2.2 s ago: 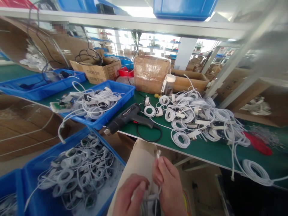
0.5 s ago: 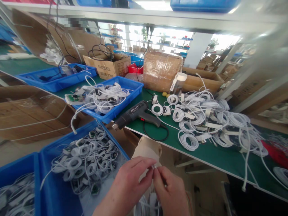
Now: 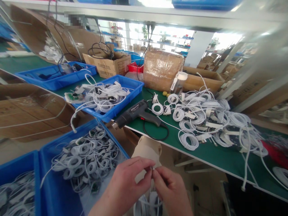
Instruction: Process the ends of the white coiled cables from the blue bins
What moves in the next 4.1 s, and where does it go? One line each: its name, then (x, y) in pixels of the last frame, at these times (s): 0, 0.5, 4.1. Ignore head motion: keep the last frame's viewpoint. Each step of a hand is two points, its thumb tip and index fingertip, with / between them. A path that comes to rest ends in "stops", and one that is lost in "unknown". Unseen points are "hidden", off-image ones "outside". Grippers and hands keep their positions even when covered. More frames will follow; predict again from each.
white coiled cable: (148, 203) (148, 205) (156, 202)
left hand: (146, 169)/(157, 168) (148, 171)/(159, 169) (152, 161)/(153, 154)
right hand: (153, 171)/(150, 184) (154, 173)/(152, 185) (156, 166)/(157, 180)

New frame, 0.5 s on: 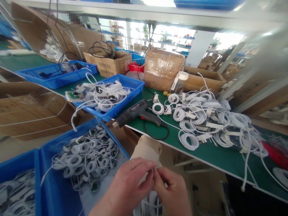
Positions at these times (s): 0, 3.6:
white coiled cable: (148, 204) (156, 201)
left hand: (148, 170)/(159, 168) (152, 161)/(153, 154)
right hand: (154, 173)/(152, 185) (156, 165)/(157, 179)

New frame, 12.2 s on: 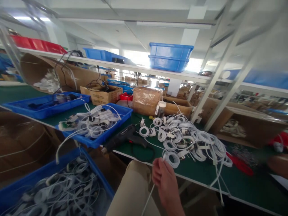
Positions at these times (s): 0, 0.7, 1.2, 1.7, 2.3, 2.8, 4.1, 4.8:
white coiled cable: (150, 197) outside outside outside outside outside stops
right hand: (157, 157)/(151, 166) (133, 186)/(130, 208) (134, 193)/(131, 205) (134, 191)/(135, 208) (136, 191)/(138, 208) (135, 190)/(136, 206) (139, 193)/(136, 192) (141, 191)/(139, 197)

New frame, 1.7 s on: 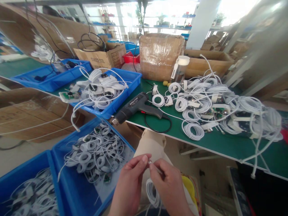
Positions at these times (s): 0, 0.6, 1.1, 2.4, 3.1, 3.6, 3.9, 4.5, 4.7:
white coiled cable: (153, 191) (153, 192) (157, 191) (155, 191) (156, 193) (159, 192) stops
left hand: (148, 158)/(149, 157) (150, 159)/(151, 157) (152, 160)/(152, 159) (151, 160)/(150, 158) (154, 163)/(154, 163) (155, 162)/(156, 161) (155, 162)/(156, 162) (157, 161)/(160, 161) (157, 160)/(160, 159)
right hand: (151, 164)/(154, 178) (153, 165)/(156, 180) (152, 164)/(155, 178) (157, 168)/(153, 166) (160, 168)/(157, 174) (161, 165)/(156, 169) (160, 165)/(158, 158) (159, 163)/(159, 164) (160, 158)/(157, 165)

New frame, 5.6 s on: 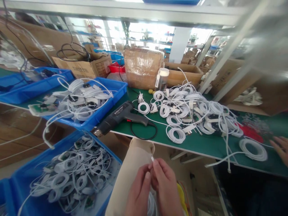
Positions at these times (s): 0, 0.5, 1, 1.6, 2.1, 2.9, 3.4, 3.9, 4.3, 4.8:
white coiled cable: (152, 203) (143, 206) (144, 206) (155, 195) (163, 182) (145, 200) (142, 202) stops
left hand: (147, 171)/(150, 164) (144, 164)/(147, 158) (142, 168)/(147, 161) (150, 169)/(152, 160) unknown
right hand: (153, 160)/(151, 170) (148, 163)/(151, 176) (145, 165)/(147, 177) (156, 151)/(155, 162) (164, 149)/(158, 158) (153, 158)/(150, 169) (146, 163)/(147, 172) (145, 162)/(147, 178) (144, 162)/(146, 179) (147, 162)/(146, 177)

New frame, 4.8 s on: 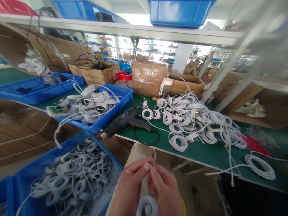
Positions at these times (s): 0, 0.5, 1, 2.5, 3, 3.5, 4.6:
white coiled cable: (147, 206) (147, 206) (147, 206) (168, 177) (175, 192) (165, 165) (159, 200)
right hand: (151, 165)/(150, 181) (149, 164)/(149, 180) (150, 164)/(149, 180) (170, 149)/(162, 158) (178, 156)/(169, 164) (170, 153)/(160, 157) (162, 157)/(160, 175)

